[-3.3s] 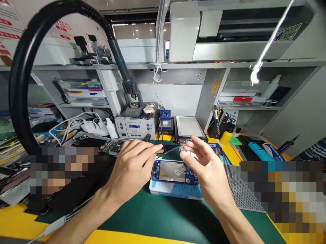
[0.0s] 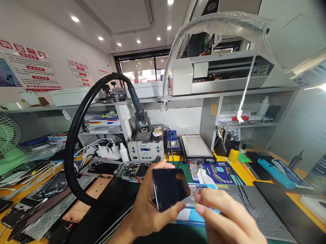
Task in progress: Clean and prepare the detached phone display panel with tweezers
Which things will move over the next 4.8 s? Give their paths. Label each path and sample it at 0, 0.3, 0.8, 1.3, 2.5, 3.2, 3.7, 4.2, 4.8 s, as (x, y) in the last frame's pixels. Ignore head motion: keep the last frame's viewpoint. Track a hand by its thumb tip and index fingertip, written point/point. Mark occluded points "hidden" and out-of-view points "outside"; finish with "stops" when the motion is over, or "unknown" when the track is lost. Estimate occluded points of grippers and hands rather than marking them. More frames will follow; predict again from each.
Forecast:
phone display panel with yellow flex cable: (171, 188) (168, 191) (158, 196) (167, 195) (177, 193) (171, 180) (159, 173) (166, 179) (168, 189)
left hand: (179, 208)/(166, 163) (158, 180)/(171, 159) (152, 175)/(181, 188) (155, 188)/(181, 195) (175, 190)/(180, 195) (163, 171)/(170, 176) (164, 176)/(159, 162) (170, 189)/(162, 165) (168, 178)/(165, 168)
right hand: (208, 216)/(196, 212) (197, 164)/(192, 171) (182, 174)/(178, 177) (183, 178)/(182, 175) (193, 188)/(177, 165) (177, 174)/(179, 182) (174, 176)/(171, 178) (178, 178)/(178, 185) (180, 171)/(181, 181)

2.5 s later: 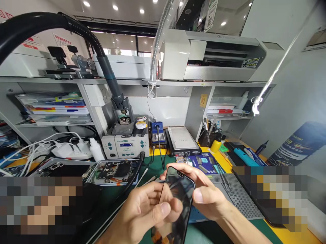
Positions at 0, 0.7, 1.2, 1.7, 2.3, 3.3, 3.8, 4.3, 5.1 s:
phone display panel with yellow flex cable: (173, 207) (162, 185) (146, 178) (156, 187) (158, 197) (150, 196) (151, 196) (149, 185) (150, 190)
left hand: (171, 204)/(175, 206) (152, 176)/(160, 180) (154, 183)/(146, 163) (161, 196)/(150, 167) (158, 184)/(153, 168) (150, 174)/(148, 165) (152, 178)/(153, 178) (137, 169)/(158, 170) (145, 173)/(157, 174)
right hand: (195, 201)/(171, 168) (169, 177)/(171, 185) (166, 180)/(161, 181) (172, 184)/(171, 193) (172, 173)/(173, 184) (162, 202)/(163, 213) (160, 200)/(164, 214) (162, 192)/(165, 207) (163, 200)/(164, 211)

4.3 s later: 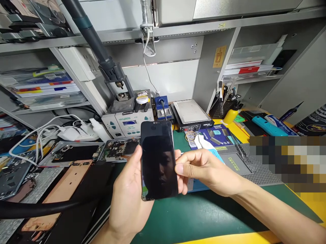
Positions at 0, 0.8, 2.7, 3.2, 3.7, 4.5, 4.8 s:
phone display panel with yellow flex cable: (158, 161) (161, 165) (162, 169) (162, 169) (161, 169) (161, 160) (171, 149)
left hand: (142, 145)/(168, 144) (152, 149)/(167, 148) unknown
right hand: (175, 166)/(179, 181) (177, 175)/(180, 186) (178, 190)/(186, 187) (178, 190)/(187, 190) (176, 181)/(185, 188) (169, 175)/(175, 189) (178, 166)/(196, 175)

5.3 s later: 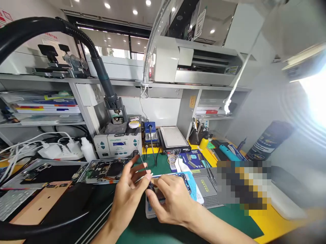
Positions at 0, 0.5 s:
phone display panel with yellow flex cable: (155, 184) (139, 173)
left hand: (150, 172)/(139, 157) (136, 168)/(145, 161)
right hand: (152, 191)/(152, 191) (160, 169)/(161, 165)

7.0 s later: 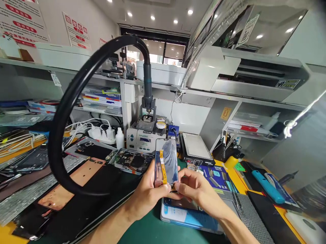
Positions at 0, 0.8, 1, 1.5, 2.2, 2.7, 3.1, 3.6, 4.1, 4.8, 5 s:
phone display panel with yellow flex cable: (166, 163) (171, 167) (171, 168) (169, 170) (171, 168) (172, 168) (171, 168) (171, 167) (169, 166) (170, 168) (170, 168)
left hand: (175, 185)/(172, 161) (179, 189)/(178, 162) (175, 189)/(176, 165) (175, 188)/(168, 162) (173, 187)/(171, 164) (177, 188)/(179, 167) (173, 191)/(177, 168) (176, 190)/(178, 171) (178, 183)/(176, 169) stops
right hand: (175, 182)/(180, 185) (177, 186)/(182, 192) (179, 187)/(182, 192) (175, 191)/(186, 193) (177, 187)/(187, 192) (177, 189)/(184, 192) (176, 188)/(180, 191) (177, 189)/(180, 192) (174, 195)/(177, 191) (178, 190)/(178, 189) (178, 190)/(179, 192)

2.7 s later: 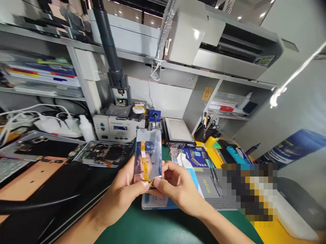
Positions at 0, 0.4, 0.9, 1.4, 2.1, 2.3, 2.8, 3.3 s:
phone display panel with yellow flex cable: (148, 157) (146, 157) (145, 157) (144, 155) (145, 157) (146, 157) (145, 155) (139, 151)
left hand: (153, 179)/(157, 154) (149, 182)/(154, 156) (151, 181)/(154, 159) (154, 173)/(153, 157) (151, 178)/(154, 154) (153, 179)/(154, 154) (153, 176)/(152, 156) (145, 168)/(145, 148)
right hand: (153, 180)/(162, 180) (152, 179)/(158, 180) (153, 180)/(157, 182) (149, 188)/(154, 181) (154, 180)/(155, 179) (154, 181)/(156, 181) (156, 176)/(157, 177) (189, 153)/(189, 153)

